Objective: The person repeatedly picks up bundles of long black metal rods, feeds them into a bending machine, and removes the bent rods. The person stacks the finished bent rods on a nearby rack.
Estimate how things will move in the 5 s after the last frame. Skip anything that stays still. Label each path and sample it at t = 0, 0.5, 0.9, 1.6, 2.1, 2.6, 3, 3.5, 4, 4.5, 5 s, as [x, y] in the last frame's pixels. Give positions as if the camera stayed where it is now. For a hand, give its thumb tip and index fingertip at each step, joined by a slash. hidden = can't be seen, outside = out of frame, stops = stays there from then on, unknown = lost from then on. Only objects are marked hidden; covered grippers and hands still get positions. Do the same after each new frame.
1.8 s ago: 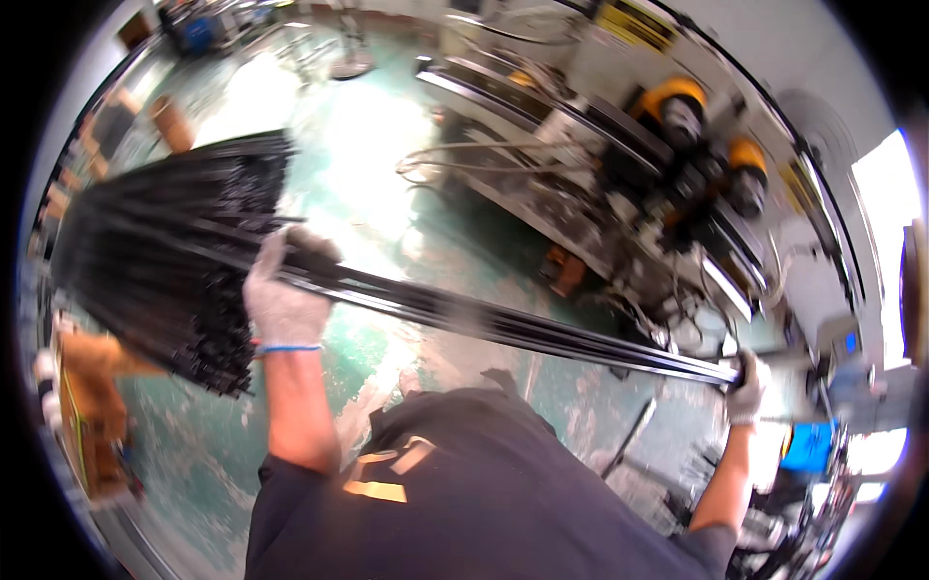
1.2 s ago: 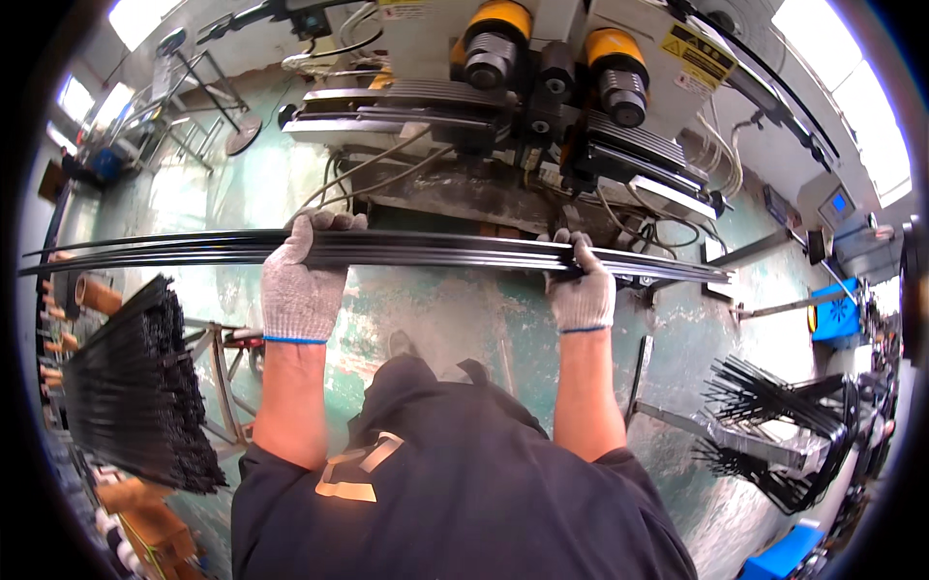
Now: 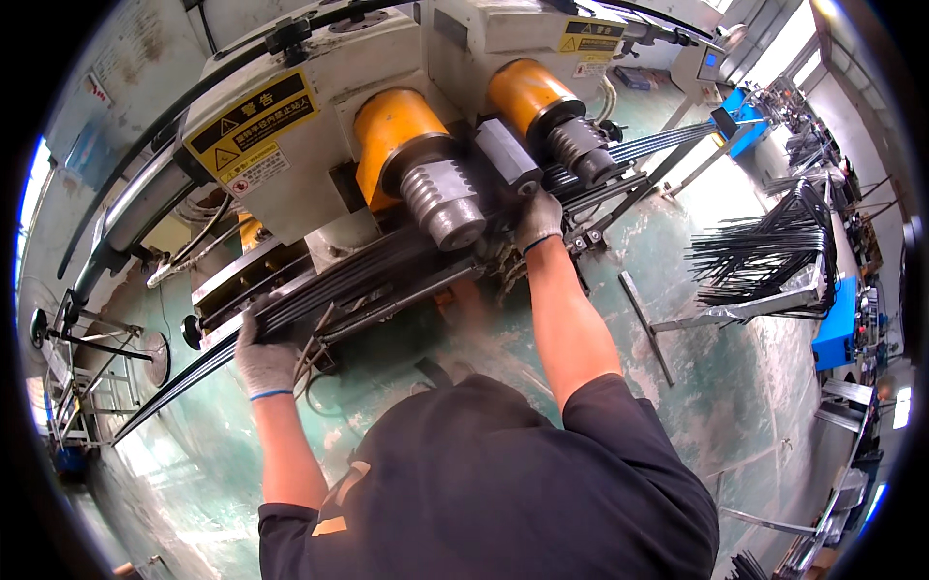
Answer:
bundle of long black metal rods: [496, 215] [495, 218] [433, 249] [332, 289] [363, 283] [425, 257] [485, 235] [516, 277] [516, 277] [516, 277] [512, 189]
left hand: [242, 314]/[257, 300] [238, 319]/[251, 306] [223, 334]/[230, 320] [233, 340]/[254, 318] [131, 421]/[138, 412] [137, 416]/[137, 411] [127, 421]/[133, 407] [215, 428]/[232, 417] [296, 363]/[303, 362] [266, 353]/[278, 349] [187, 363]/[196, 339]
right hand: [506, 191]/[513, 187] [532, 183]/[519, 192] [564, 250]/[556, 236] [516, 291]/[513, 293] [501, 361]/[497, 370] [494, 366]/[494, 368] [504, 371]/[501, 379] [497, 342]/[497, 351] [508, 309]/[512, 319] [523, 343]/[526, 346] [544, 198]/[530, 200]

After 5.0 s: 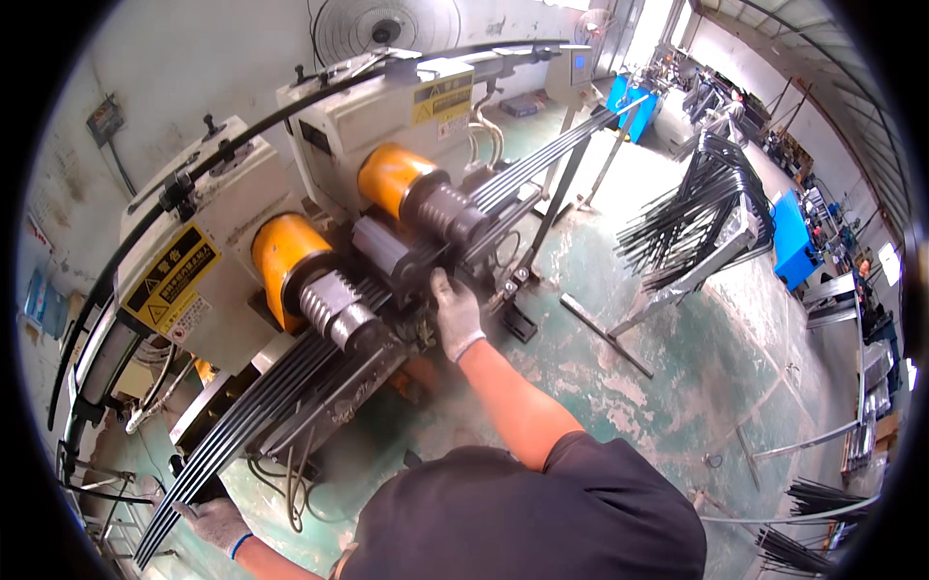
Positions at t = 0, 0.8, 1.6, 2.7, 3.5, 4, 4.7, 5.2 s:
bundle of long black metal rods: [406, 273] [400, 291] [410, 274] [414, 274] [403, 293] [412, 298] [434, 289] [722, 291]
left hand: [182, 497]/[183, 475] [71, 322]/[79, 298] [213, 124]/[203, 110] [214, 125]/[203, 114] [156, 137]/[151, 146] [146, 145]/[142, 176] [117, 166]/[125, 177] [488, 421]/[481, 395]
right hand: [436, 271]/[428, 276] [409, 243]/[416, 239] [409, 244]/[411, 236] [411, 246]/[412, 241] [403, 264]/[403, 261] [402, 266]/[404, 261] [422, 261]/[417, 260] [706, 273]/[704, 285]

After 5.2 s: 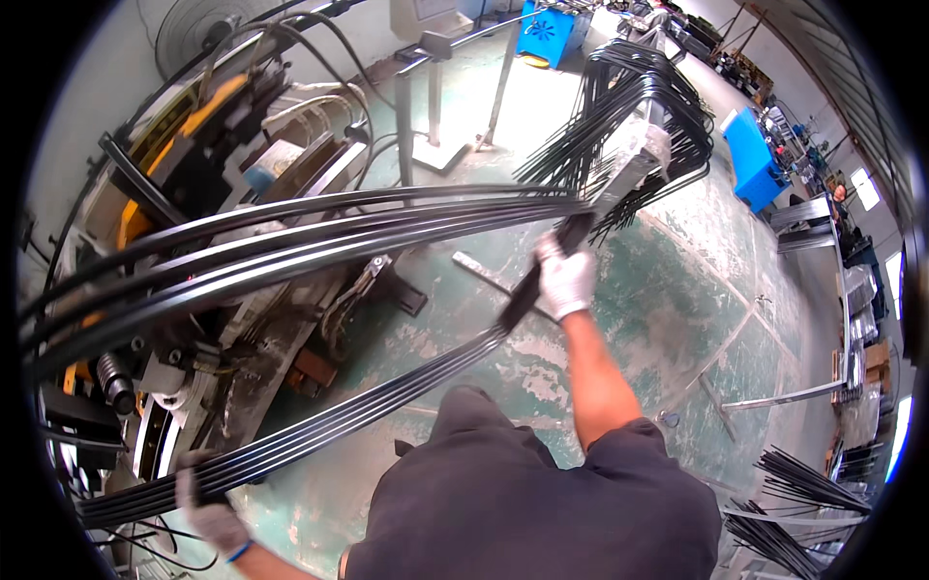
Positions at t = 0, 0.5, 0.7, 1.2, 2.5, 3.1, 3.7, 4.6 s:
bundle of long black metal rods: [540, 275] [664, 156] [665, 127] hidden hidden hidden hidden hidden
bundle of long black metal rods: hidden hidden hidden hidden hidden hidden outside [166, 486]
left hand: [185, 478]/[182, 455] [468, 343]/[462, 335] [456, 328]/[447, 324] [425, 504]/[419, 499] outside outside unknown
right hand: [541, 233]/[550, 249] [658, 136]/[666, 135] [637, 123]/[643, 117] [495, 358]/[492, 340] outside outside [296, 512]/[282, 512] [215, 340]/[214, 341]

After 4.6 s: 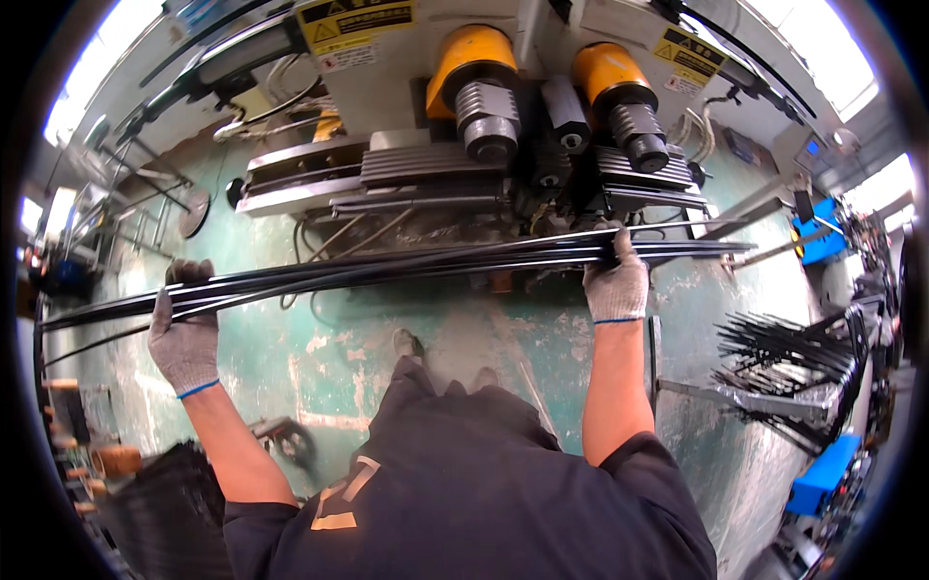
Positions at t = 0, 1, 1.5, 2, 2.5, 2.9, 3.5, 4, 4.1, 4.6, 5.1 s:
bundle of long black metal rods: [436, 262] [540, 166] [544, 176] [481, 173] [399, 176] [374, 192] [347, 200] [309, 194] [311, 193] [301, 191] [364, 189]
left hand: [169, 292]/[183, 267] [242, 184]/[255, 178] [243, 187]/[256, 177] [288, 178]/[301, 175] [231, 202]/[250, 189] [146, 245]/[154, 236] [130, 252]/[134, 251] [147, 240]/[145, 234] [145, 240]/[145, 234] [135, 235]/[145, 225] [138, 234]/[153, 227]
right hand: [626, 231]/[615, 226] [594, 168]/[589, 163] [586, 169]/[578, 171] [578, 184]/[582, 177] [587, 220]/[608, 215] [562, 296]/[559, 294] [515, 325]/[506, 334] [472, 319]/[469, 326] [473, 315]/[469, 324] [470, 315]/[469, 321] [454, 304]/[458, 307]

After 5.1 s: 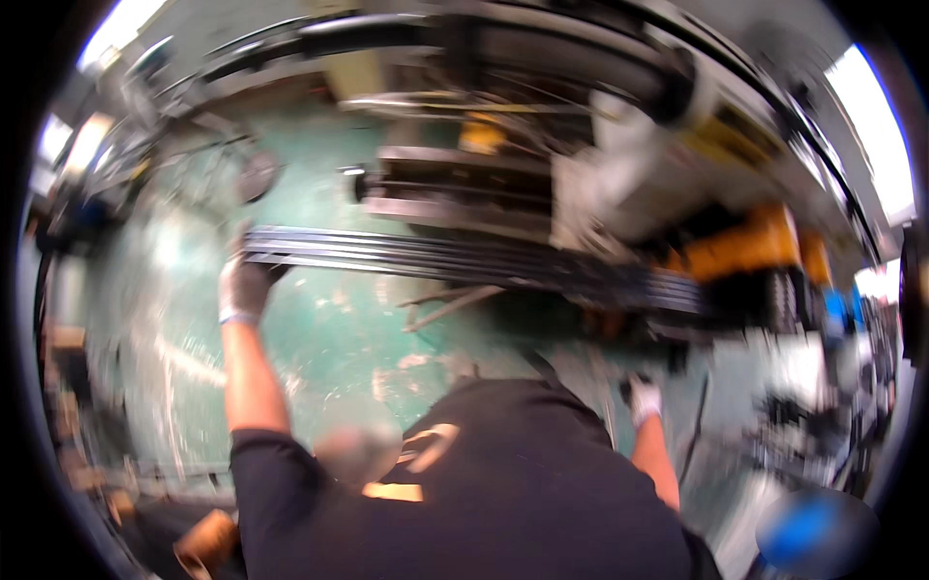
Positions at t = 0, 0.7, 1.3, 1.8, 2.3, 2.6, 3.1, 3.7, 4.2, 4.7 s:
bundle of long black metal rods: [639, 286] [718, 314] [718, 314] [718, 314] [755, 301] [755, 306] [764, 311] [760, 297] stops
left hand: [242, 229]/[268, 221] [281, 276]/[302, 271] [536, 296]/[540, 294] [538, 291]/[545, 286] [498, 261]/[526, 241] [504, 194]/[508, 172] [823, 114]/[799, 83] [885, 206]/[878, 169] [882, 204]/[875, 171] [878, 197]/[870, 163]
right hand: [632, 377]/[631, 379] [637, 384]/[633, 391] [670, 372]/[665, 377] [682, 403]/[677, 406] [784, 312]/[774, 304] [775, 299]/[773, 292] [784, 295]/[778, 288] [788, 297]/[786, 291] stops

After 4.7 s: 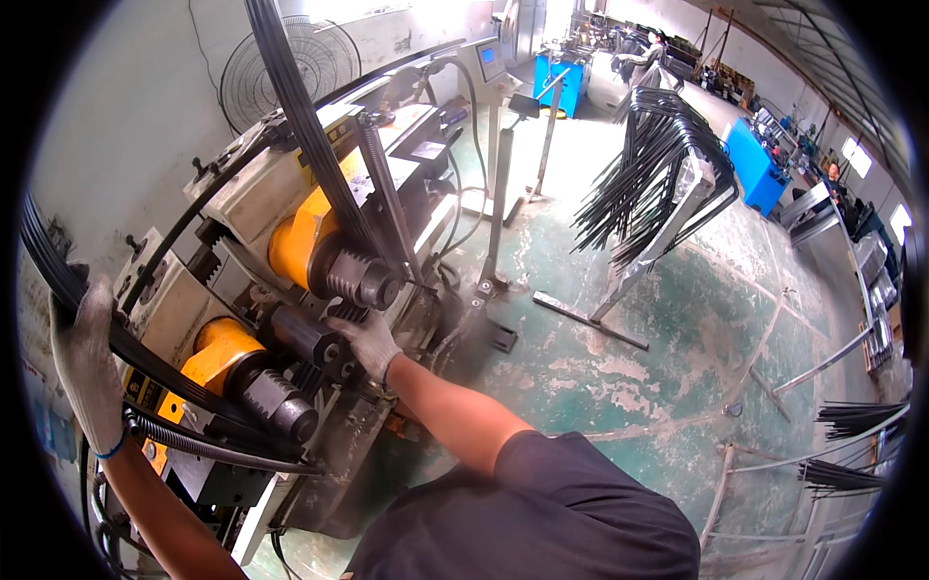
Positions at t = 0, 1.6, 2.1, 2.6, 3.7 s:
bundle of long black metal rods: [337, 355] [339, 373] [342, 395] [530, 334] [704, 171]
left hand: [100, 288]/[92, 277] [78, 329]/[82, 321] unknown
right hand: [334, 321]/[335, 312] [342, 331]/[342, 323] [338, 336]/[340, 328] [515, 318]/[513, 322] [706, 157]/[706, 152]

